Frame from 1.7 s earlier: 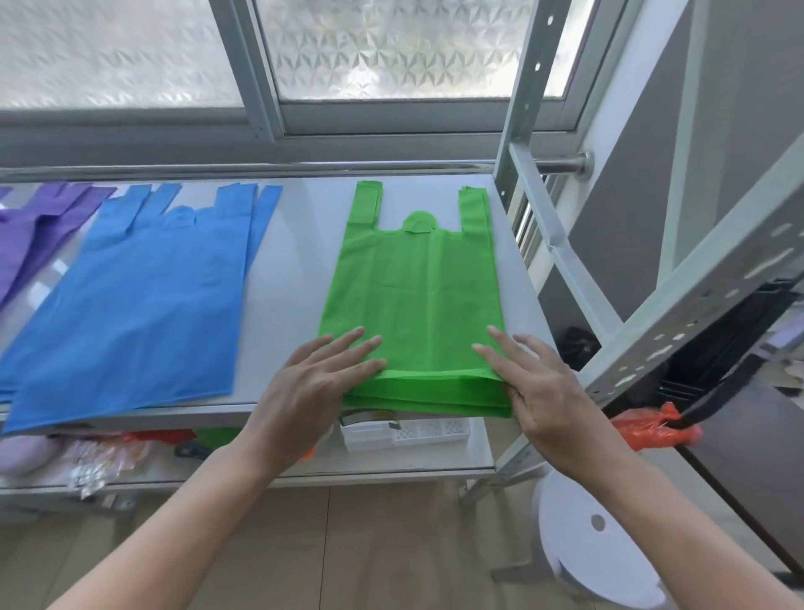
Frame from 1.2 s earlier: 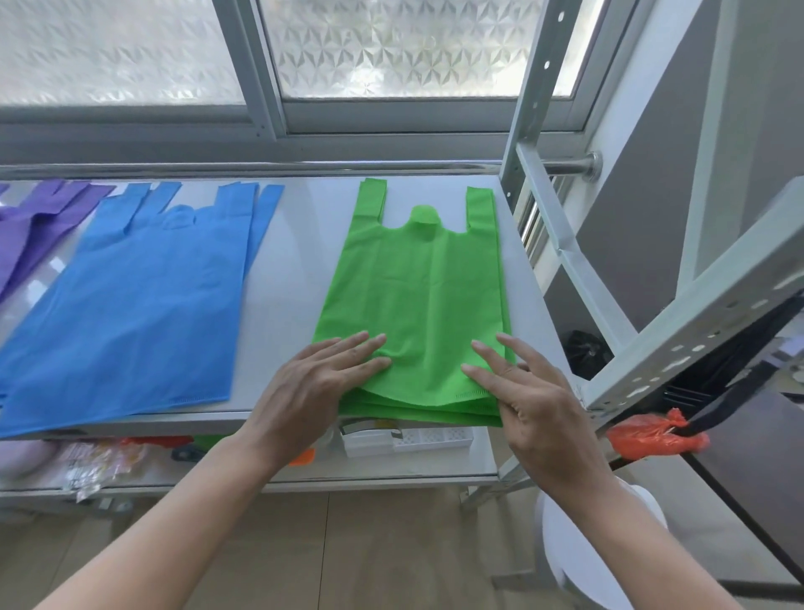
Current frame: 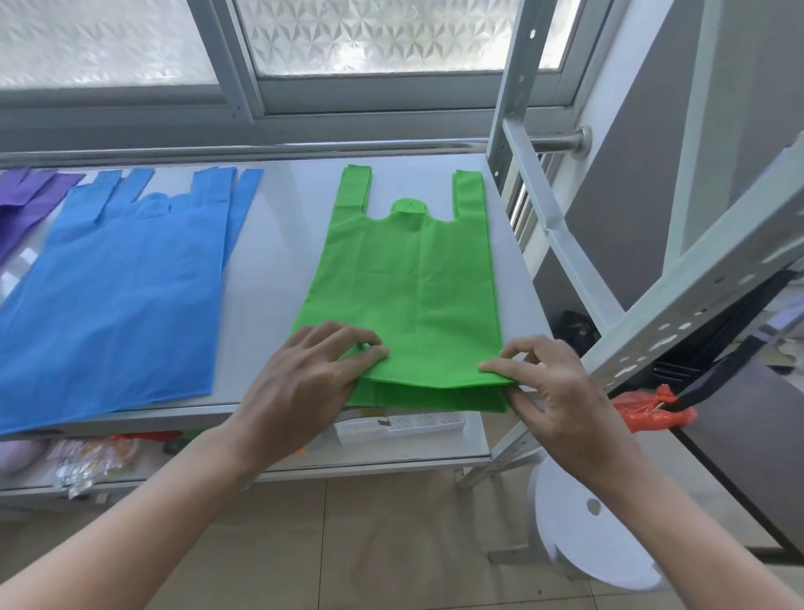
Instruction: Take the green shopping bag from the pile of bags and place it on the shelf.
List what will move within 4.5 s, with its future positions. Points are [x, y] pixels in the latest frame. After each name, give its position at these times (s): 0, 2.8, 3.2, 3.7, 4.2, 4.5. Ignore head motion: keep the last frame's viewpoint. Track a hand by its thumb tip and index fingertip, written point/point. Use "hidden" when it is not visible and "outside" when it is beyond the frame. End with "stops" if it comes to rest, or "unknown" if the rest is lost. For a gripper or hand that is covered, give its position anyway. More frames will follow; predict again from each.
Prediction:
stack of green shopping bags: [407, 299] [392, 318] [393, 323] [405, 298] [393, 298] [416, 272]
left hand: [356, 371]/[378, 346] [327, 183]/[333, 184] [335, 183]/[338, 185] [336, 186]/[322, 178] [313, 322]/[311, 312] [324, 303]/[321, 274]
right hand: [509, 387]/[485, 364] [418, 175]/[405, 172] [422, 174]/[413, 182] [429, 184]/[453, 185] [469, 319]/[465, 306] [504, 294]/[500, 273]

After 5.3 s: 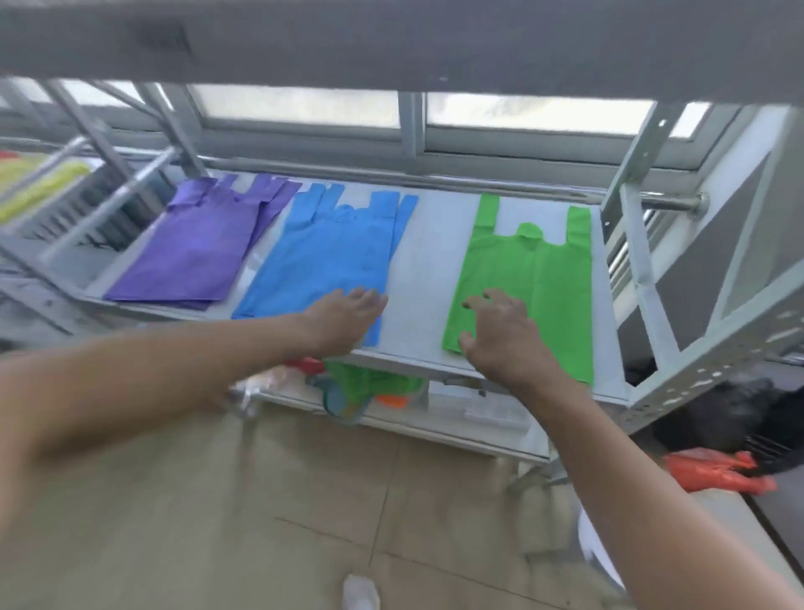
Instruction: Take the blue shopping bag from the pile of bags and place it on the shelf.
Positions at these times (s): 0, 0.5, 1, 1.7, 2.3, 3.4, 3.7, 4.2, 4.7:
stack of blue shopping bags: [333, 262] [322, 272] [333, 276] [316, 289] [313, 288] [321, 306] [325, 307] [322, 290] [337, 297]
left hand: [362, 330]/[375, 298] [268, 271]/[264, 260] [300, 295]/[290, 280] [270, 380]/[288, 328] [248, 310]/[260, 319] [298, 241]/[289, 241] [284, 234]/[285, 239] [274, 250]/[277, 215] [298, 264]/[297, 235]
right hand: [464, 333]/[467, 301] [366, 307]/[389, 289] [370, 303]/[387, 315] [364, 319]/[372, 331] [358, 316]/[370, 325] [361, 320]/[354, 316] [362, 320]/[356, 317] [371, 286]/[374, 273] [380, 310]/[384, 300]

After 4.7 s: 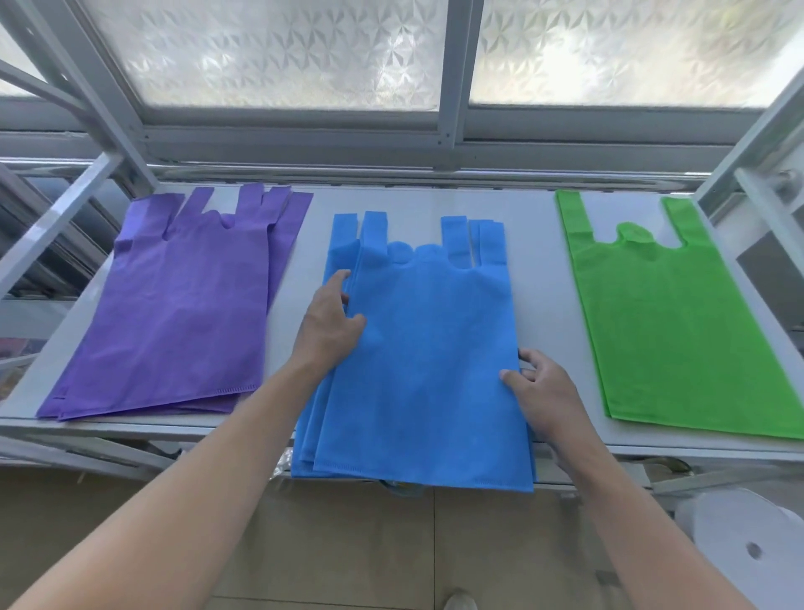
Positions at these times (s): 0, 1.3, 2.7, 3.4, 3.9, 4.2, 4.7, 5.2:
stack of blue shopping bags: [425, 355] [422, 351] [396, 341] [401, 348] [396, 346] [397, 346] [430, 325] [440, 313]
left hand: [358, 314]/[346, 270] [369, 260]/[341, 238] [349, 235]/[351, 228] [340, 246]/[343, 202] [314, 372]/[305, 334] [296, 438]/[272, 445] [350, 406]/[344, 406] [370, 396]/[369, 365]
right hand: [506, 372]/[501, 354] [476, 263]/[503, 268] [443, 238]/[451, 232] [466, 245]/[477, 211] [484, 392]/[479, 360] [502, 444]/[513, 423] [504, 410]/[515, 393] [525, 397]/[542, 353]

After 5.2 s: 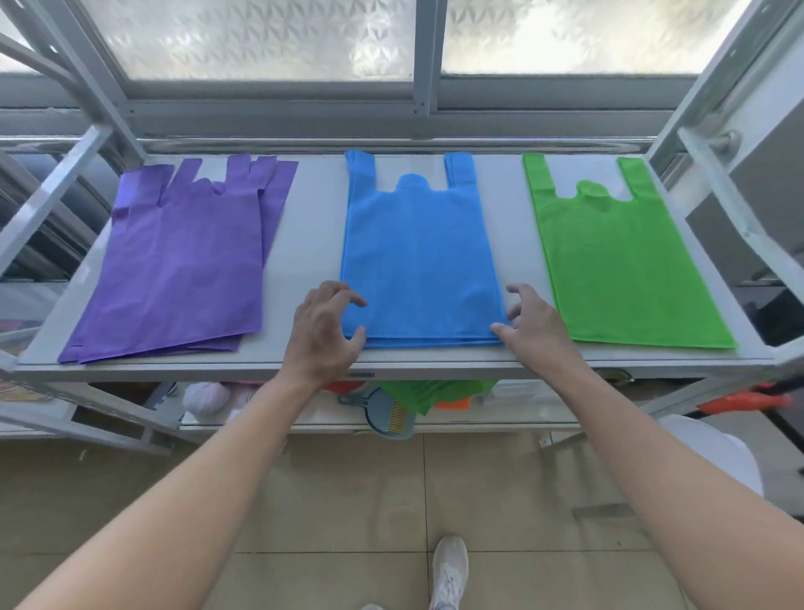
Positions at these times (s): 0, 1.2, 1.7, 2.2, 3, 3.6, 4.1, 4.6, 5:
left hand: [359, 330]/[358, 303] [353, 317]/[363, 305] [351, 312]/[357, 304] [342, 324]/[360, 309] [332, 296]/[334, 289] [342, 305]/[341, 299] [372, 338]/[379, 316] [380, 319]/[373, 313] [359, 315]/[371, 301]
right hand: [494, 326]/[508, 289] [490, 330]/[483, 302] [509, 306]/[500, 296] [492, 309]/[497, 316] [493, 306]/[498, 317] [485, 309]/[496, 321] [478, 317]/[477, 306] [462, 338]/[470, 316] [501, 303]/[500, 289]

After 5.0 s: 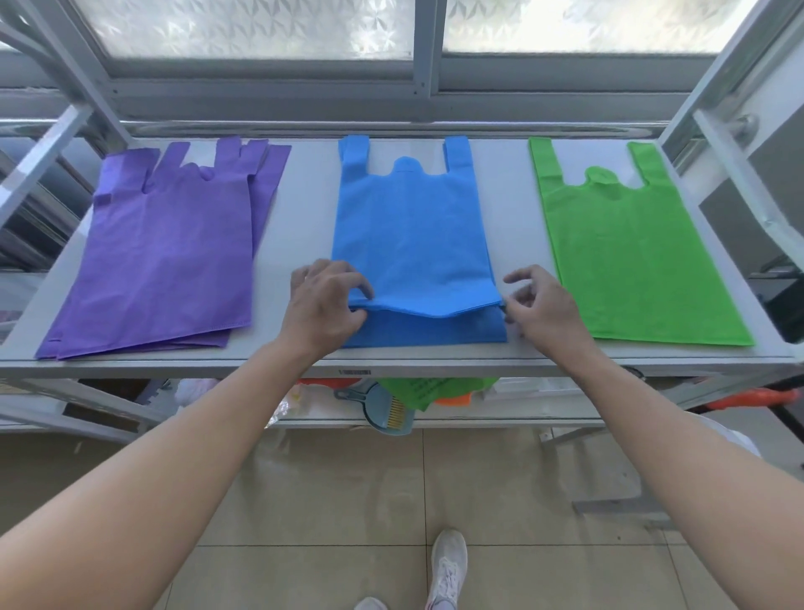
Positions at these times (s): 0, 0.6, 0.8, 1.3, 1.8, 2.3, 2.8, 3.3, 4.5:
stack of blue shopping bags: [412, 243] [414, 245] [414, 250] [415, 251] [415, 255] [414, 259] [410, 266] [412, 268] [411, 259]
left hand: [355, 310]/[368, 295] [342, 289]/[338, 296] [341, 302]/[340, 300] [344, 295]/[338, 303] [345, 314]/[337, 283] [362, 201]/[333, 201] [361, 175]/[339, 157] [372, 167]/[358, 155] [363, 265]/[345, 237]
right hand: [506, 297]/[505, 283] [494, 296]/[500, 284] [493, 305]/[498, 293] [491, 318]/[494, 311] [496, 320]/[495, 287] [482, 225]/[492, 217] [447, 175]/[466, 155] [447, 176]/[458, 155] [450, 268]/[474, 237]

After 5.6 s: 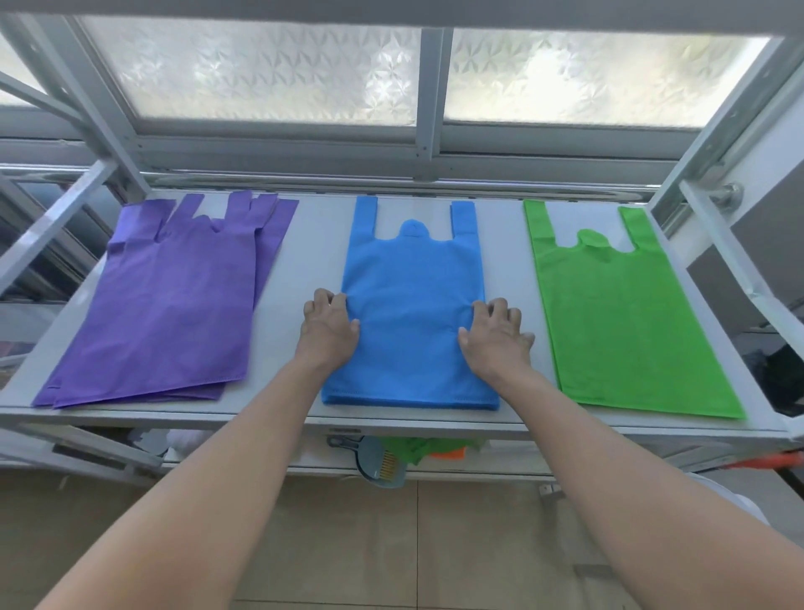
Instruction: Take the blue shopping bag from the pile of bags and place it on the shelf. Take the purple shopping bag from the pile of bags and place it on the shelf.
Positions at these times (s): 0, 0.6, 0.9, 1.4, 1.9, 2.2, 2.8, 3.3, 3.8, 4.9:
stack of purple shopping bags: [172, 302] [172, 302] [172, 302] [198, 303] [206, 329] [234, 336] [248, 339] [250, 343] [250, 344] [231, 336]
left hand: [353, 318]/[340, 299] [202, 348]/[186, 324] [98, 351]/[69, 346] [119, 361]/[106, 332] [112, 361]/[92, 335] [131, 281]/[122, 273] [152, 256]/[162, 241] [147, 264]/[150, 247] [143, 261]/[118, 252] [126, 243]/[144, 217]
right hand: [465, 325]/[479, 307] [343, 324]/[354, 292] [230, 345]/[264, 332] [227, 357]/[258, 365] [247, 346]/[270, 355] [263, 283]/[281, 254] [275, 245]/[260, 232] [267, 247]/[252, 230] [251, 248]/[260, 248] [255, 235]/[245, 231]

